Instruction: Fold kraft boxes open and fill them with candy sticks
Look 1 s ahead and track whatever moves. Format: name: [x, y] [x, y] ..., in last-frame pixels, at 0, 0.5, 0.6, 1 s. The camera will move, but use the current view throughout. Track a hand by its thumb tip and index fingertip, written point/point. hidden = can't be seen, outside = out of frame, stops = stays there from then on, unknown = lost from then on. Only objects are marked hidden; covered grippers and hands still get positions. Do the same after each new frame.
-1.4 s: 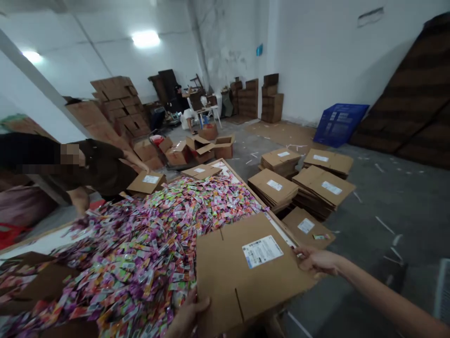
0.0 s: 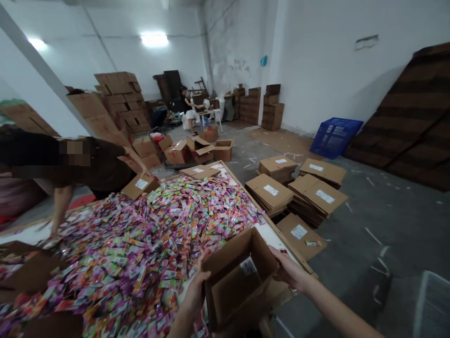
left hand: [208, 272]/[209, 255] [222, 264]/[209, 251] [221, 266]/[210, 254] [239, 259]/[232, 251]
right hand: [267, 244]/[257, 250] [269, 263]/[259, 251] [279, 266]/[267, 262] [261, 259]/[261, 256]

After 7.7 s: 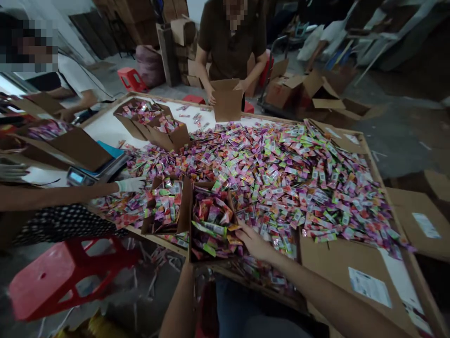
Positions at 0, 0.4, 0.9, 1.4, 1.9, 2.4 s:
kraft cardboard box: [167, 207] [167, 207] [150, 199] [155, 199] stops
kraft cardboard box: [213, 226] [209, 222] [183, 210] [202, 217] [186, 211] [184, 214]
handful of candy sticks: hidden hidden hidden hidden [240, 182] [180, 200]
right hand: [232, 231]/[224, 219] [226, 233]/[220, 219] [188, 219]/[198, 206] [233, 199]/[239, 190] [248, 181]/[241, 176] [188, 194]/[179, 197]

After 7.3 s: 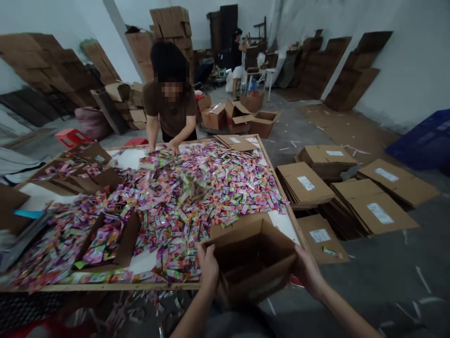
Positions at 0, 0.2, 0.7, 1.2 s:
kraft cardboard box: [252, 260] [256, 258] [254, 250] [253, 252]
right hand: [292, 243]/[282, 243] [296, 236]/[280, 242] [270, 251]/[270, 228] [275, 242]/[279, 245]

